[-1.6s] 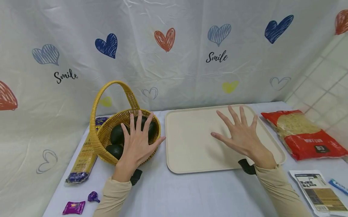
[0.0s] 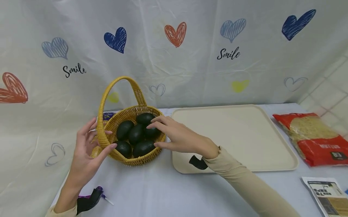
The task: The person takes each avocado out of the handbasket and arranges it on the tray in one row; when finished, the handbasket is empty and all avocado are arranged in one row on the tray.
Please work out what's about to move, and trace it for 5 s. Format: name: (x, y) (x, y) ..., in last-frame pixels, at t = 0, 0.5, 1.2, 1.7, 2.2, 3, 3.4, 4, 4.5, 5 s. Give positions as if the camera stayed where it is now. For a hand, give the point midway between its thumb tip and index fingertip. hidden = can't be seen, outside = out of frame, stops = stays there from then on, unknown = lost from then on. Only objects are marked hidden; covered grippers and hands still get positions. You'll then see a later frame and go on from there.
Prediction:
dark green avocado: (144, 149) (144, 149) (142, 148) (141, 147) (139, 149) (139, 140) (152, 132) (180, 125) (186, 131) (183, 135)
left hand: (110, 134) (113, 143) (112, 141) (112, 142) (112, 143) (115, 143) (114, 142) stops
right hand: (155, 138) (142, 144) (144, 150) (142, 153) (140, 153) (139, 143) (150, 134) (180, 126) (186, 132) (184, 137)

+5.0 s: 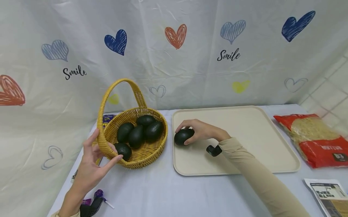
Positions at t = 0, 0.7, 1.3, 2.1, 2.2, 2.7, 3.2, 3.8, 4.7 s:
right hand: (185, 139) (188, 138) (183, 137) (181, 135) (182, 134) (183, 133) (185, 131) (165, 122) (153, 137)

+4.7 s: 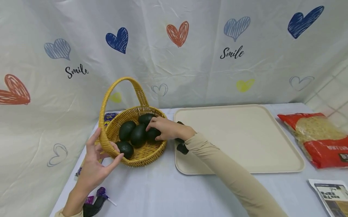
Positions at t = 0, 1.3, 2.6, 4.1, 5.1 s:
dark green avocado: (154, 133) (146, 138) (206, 138) (206, 137) (208, 136)
right hand: (155, 136) (149, 141) (207, 140) (211, 139) (211, 135)

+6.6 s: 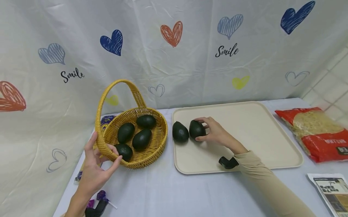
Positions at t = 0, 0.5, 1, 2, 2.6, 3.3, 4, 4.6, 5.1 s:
right hand: (200, 130) (202, 130) (203, 128) (198, 129) (199, 124) (154, 131) (143, 143) (140, 146) (140, 142)

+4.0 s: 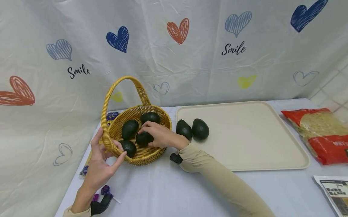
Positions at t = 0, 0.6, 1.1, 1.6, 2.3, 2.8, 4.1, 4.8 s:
dark green avocado: (145, 138) (142, 141) (144, 136) (163, 117) (218, 118) (223, 128) (233, 135) (225, 131)
right hand: (147, 140) (144, 143) (145, 140) (163, 117) (218, 115) (223, 122) (235, 132) (226, 126)

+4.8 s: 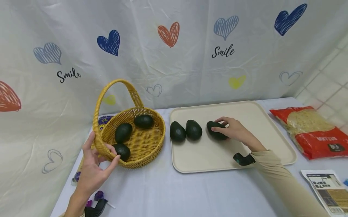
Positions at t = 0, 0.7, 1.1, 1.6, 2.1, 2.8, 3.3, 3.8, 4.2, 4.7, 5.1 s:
dark green avocado: (217, 131) (219, 128) (214, 129) (211, 128) (213, 129) (210, 129) (212, 129) (210, 129) (211, 129) stops

